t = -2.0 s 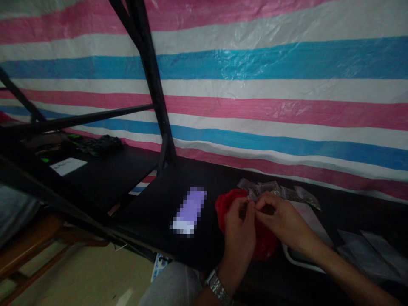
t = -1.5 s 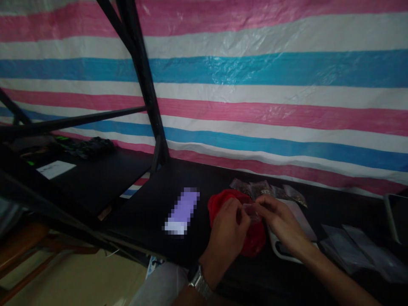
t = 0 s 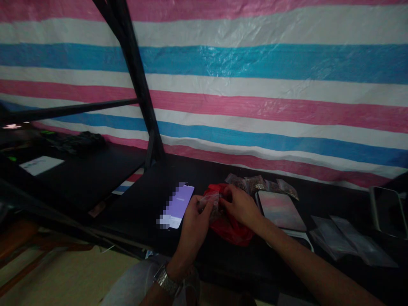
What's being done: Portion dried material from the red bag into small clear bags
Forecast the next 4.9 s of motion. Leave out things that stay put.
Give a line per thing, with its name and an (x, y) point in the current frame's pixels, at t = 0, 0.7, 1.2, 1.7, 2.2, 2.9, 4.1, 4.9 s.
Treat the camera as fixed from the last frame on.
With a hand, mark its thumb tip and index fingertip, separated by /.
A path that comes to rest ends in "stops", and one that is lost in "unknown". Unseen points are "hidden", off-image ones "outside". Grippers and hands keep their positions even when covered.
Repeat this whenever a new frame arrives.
small clear zip bag: (211, 205) (207, 208) (211, 201) (221, 202) (225, 204) (218, 200) (214, 204) (211, 196)
small clear scoop cup: hidden hidden (234, 200) (235, 198) (237, 192) (239, 183) hidden (236, 191)
left hand: (215, 198)/(208, 203) (215, 197)/(210, 197) (220, 199)/(217, 192) (227, 205)/(227, 193) (232, 202)/(234, 195) (231, 194)/(227, 188) (229, 192)/(224, 195) (222, 194)/(217, 184)
right hand: (222, 198)/(224, 196) (235, 219)/(220, 214) (237, 206)/(230, 196) (231, 204)/(222, 192) (240, 203)/(220, 197) (241, 190)/(233, 180) (233, 197)/(227, 195) (238, 197)/(233, 187)

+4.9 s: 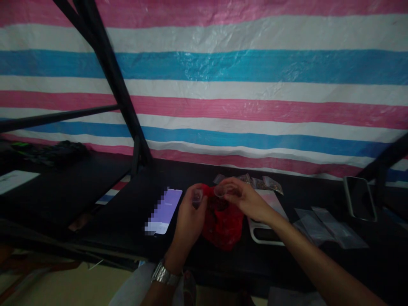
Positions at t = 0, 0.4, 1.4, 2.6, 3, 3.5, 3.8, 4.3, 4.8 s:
small clear zip bag: (198, 198) (205, 200) (190, 207) (203, 201) (197, 200) (257, 197) (264, 206) stops
small clear scoop cup: (221, 191) hidden hidden (209, 185) hidden hidden hidden (215, 208) (215, 208)
left hand: (207, 195)/(203, 186) (215, 197)/(214, 190) (203, 200)/(200, 197) (211, 200)/(210, 193) (210, 194)/(202, 185) (244, 184)/(239, 173) (238, 195)/(242, 190) (250, 252)/(263, 257) (236, 255)/(250, 259)
right hand: (223, 196)/(217, 187) (218, 196)/(202, 192) (221, 216)/(206, 215) (219, 191)/(205, 188) (215, 196)/(209, 191) (253, 187)/(251, 193) (267, 187)/(266, 189) (282, 181)/(276, 185) (276, 181)/(272, 186)

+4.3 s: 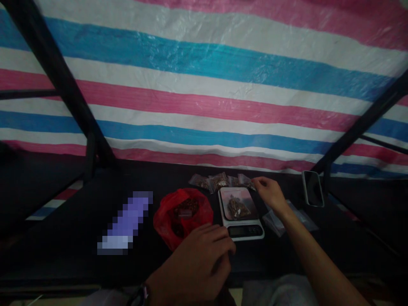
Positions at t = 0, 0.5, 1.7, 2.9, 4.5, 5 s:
small clear zip bag: (237, 206) (237, 206) (207, 221) (198, 219) (209, 224) (214, 222)
left hand: (220, 256)/(233, 259) (206, 262)/(220, 263) (202, 218)/(202, 211) (186, 220)/(197, 213) (198, 216)/(202, 223) (198, 210)/(202, 211)
right hand: (254, 179)/(249, 183) (248, 180)/(245, 185) (199, 202)/(198, 200) (190, 209)/(192, 208) (204, 214)/(203, 215) (139, 236)/(124, 233)

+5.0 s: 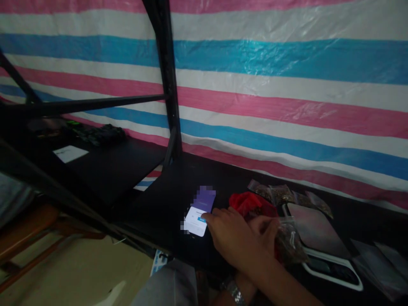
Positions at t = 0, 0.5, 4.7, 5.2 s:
right hand: (215, 226)/(203, 218) (219, 219)/(213, 208) (223, 199)/(210, 194) (221, 203)/(203, 201)

